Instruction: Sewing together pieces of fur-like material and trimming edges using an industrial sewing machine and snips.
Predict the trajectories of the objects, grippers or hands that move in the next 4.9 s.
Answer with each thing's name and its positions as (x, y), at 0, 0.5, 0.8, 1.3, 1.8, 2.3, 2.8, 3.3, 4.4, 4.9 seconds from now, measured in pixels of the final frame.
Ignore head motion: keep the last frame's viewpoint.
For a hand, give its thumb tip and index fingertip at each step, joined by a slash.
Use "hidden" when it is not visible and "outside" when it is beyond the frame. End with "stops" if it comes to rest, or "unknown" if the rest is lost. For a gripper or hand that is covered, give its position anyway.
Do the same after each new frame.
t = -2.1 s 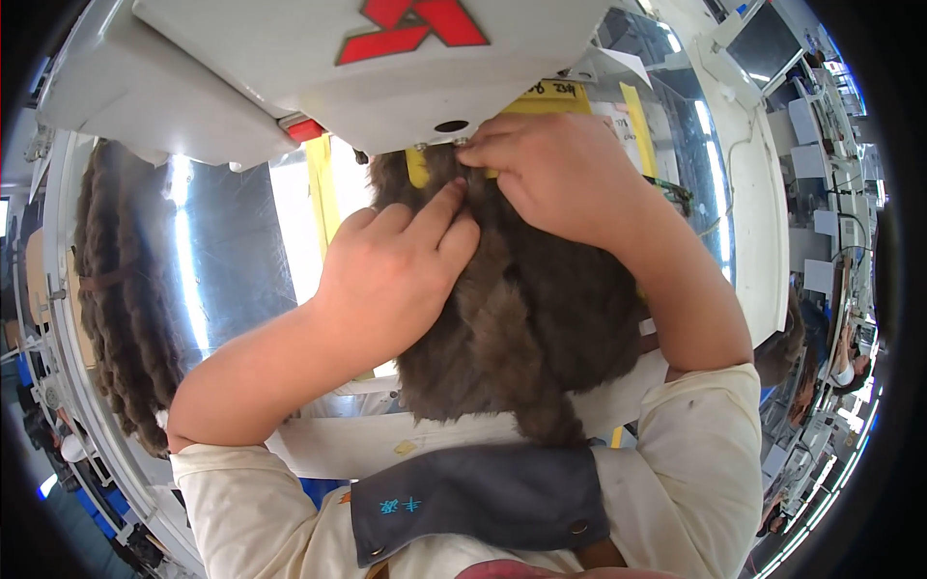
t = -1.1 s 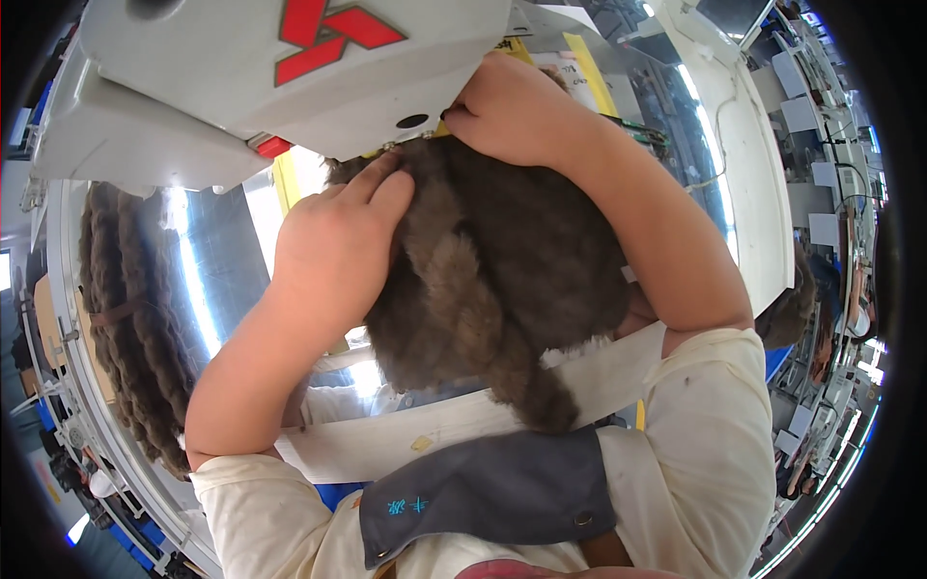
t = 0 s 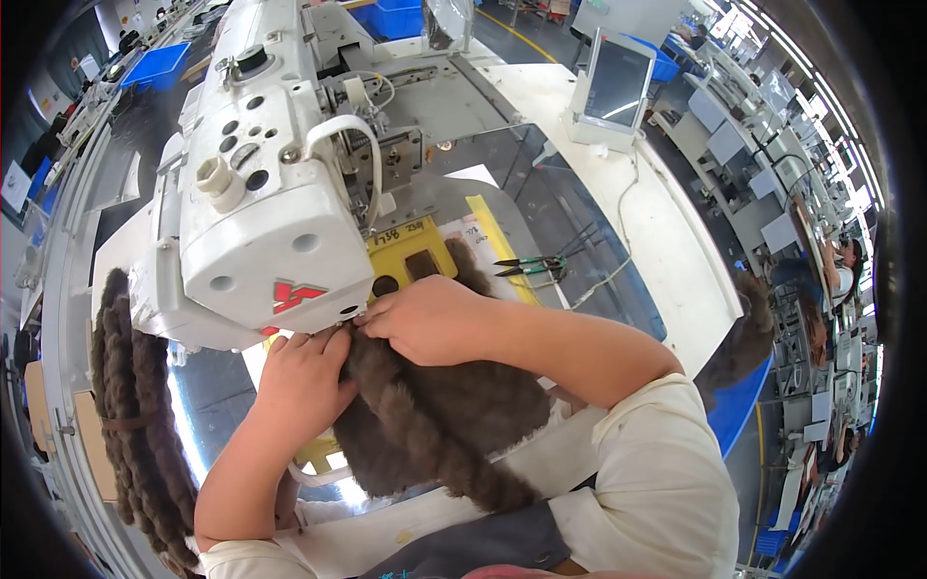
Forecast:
braided brown fur strip: (417, 430) (404, 439) (396, 448) (387, 444) (393, 453) (286, 487) (356, 502) (378, 482) (396, 468) (397, 472)
left hand: (345, 386)/(342, 337) (338, 401)/(335, 357) (337, 406)/(334, 363) (320, 407)/(316, 367) (363, 454)/(398, 425) (307, 504)/(295, 493) (375, 524)/(368, 506) (454, 547)/(465, 534) (502, 554)/(504, 554) (523, 560)/(508, 569)
right hand: (394, 333)/(370, 331) (396, 350)/(373, 351) (397, 357)/(367, 354) (413, 335)/(385, 312) (562, 293)/(556, 287) (577, 299)/(574, 291) (395, 485)/(415, 494) (379, 486)/(408, 492) (447, 517)/(460, 515) (491, 542)/(509, 541)

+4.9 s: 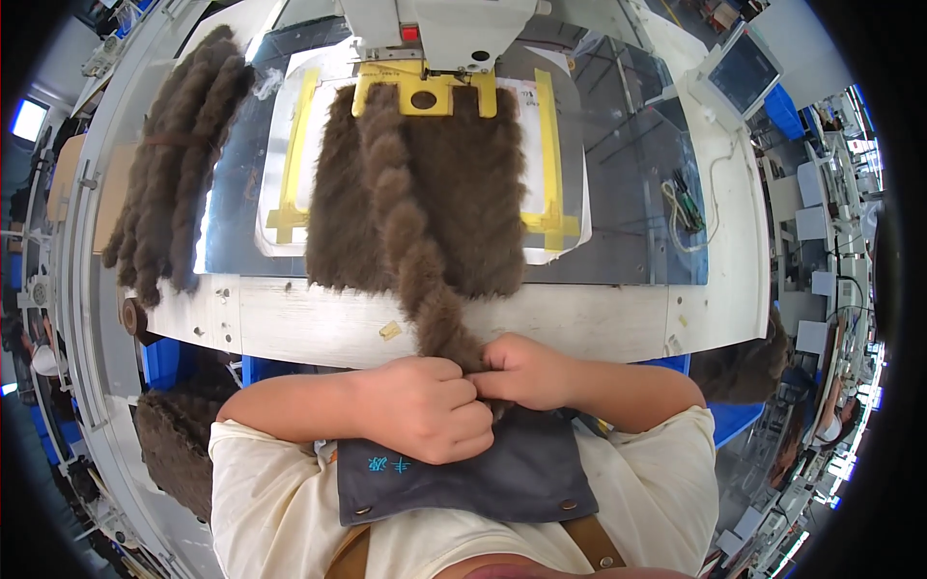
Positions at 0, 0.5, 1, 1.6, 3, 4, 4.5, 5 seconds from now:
braided brown fur strip: (411, 253) (391, 242) (408, 155) (410, 160) (437, 156) (430, 158) (421, 159) (422, 161)
green-handled thread snips: (687, 201) (687, 201) (687, 201) (687, 201) hidden (567, 184) (576, 180) (561, 198)
left hand: (481, 420)/(462, 421) (527, 267)/(526, 240) (493, 191)/(498, 160) (463, 214)/(493, 178) (456, 156)/(464, 143) (466, 173)/(468, 156) (475, 194)/(467, 174) (488, 205)/(473, 178)
right hand: (459, 382)/(474, 398) (532, 252)/(549, 244) (531, 185)/(527, 157) (522, 230)/(530, 174) (603, 166)/(605, 153) (570, 202)/(559, 172) (567, 197)/(580, 182) (564, 207)/(578, 201)

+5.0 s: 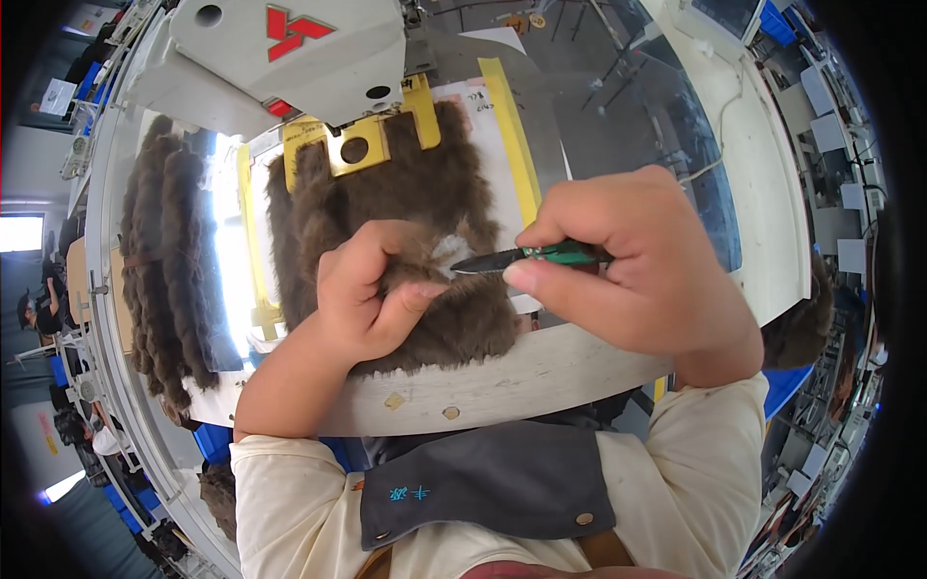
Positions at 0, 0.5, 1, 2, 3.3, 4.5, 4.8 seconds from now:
braided brown fur strip: (355, 253) (365, 264) (367, 262) (369, 264) (368, 262) (377, 263) (378, 262)
green-handled thread snips: (530, 258) (532, 270) (548, 263) (548, 277) (549, 282) stops
left hand: (446, 281)/(422, 250) (461, 299)/(432, 264) (442, 306)/(419, 258) (460, 319)/(444, 263) (459, 308)/(443, 269) (451, 308)/(442, 275) (464, 303)/(452, 275)
right hand: (534, 273)/(553, 258) (517, 283)/(548, 278) (533, 272)/(569, 269) (528, 290)/(575, 282) (524, 298)/(575, 289) (520, 293)/(565, 285) (517, 297)/(561, 288)

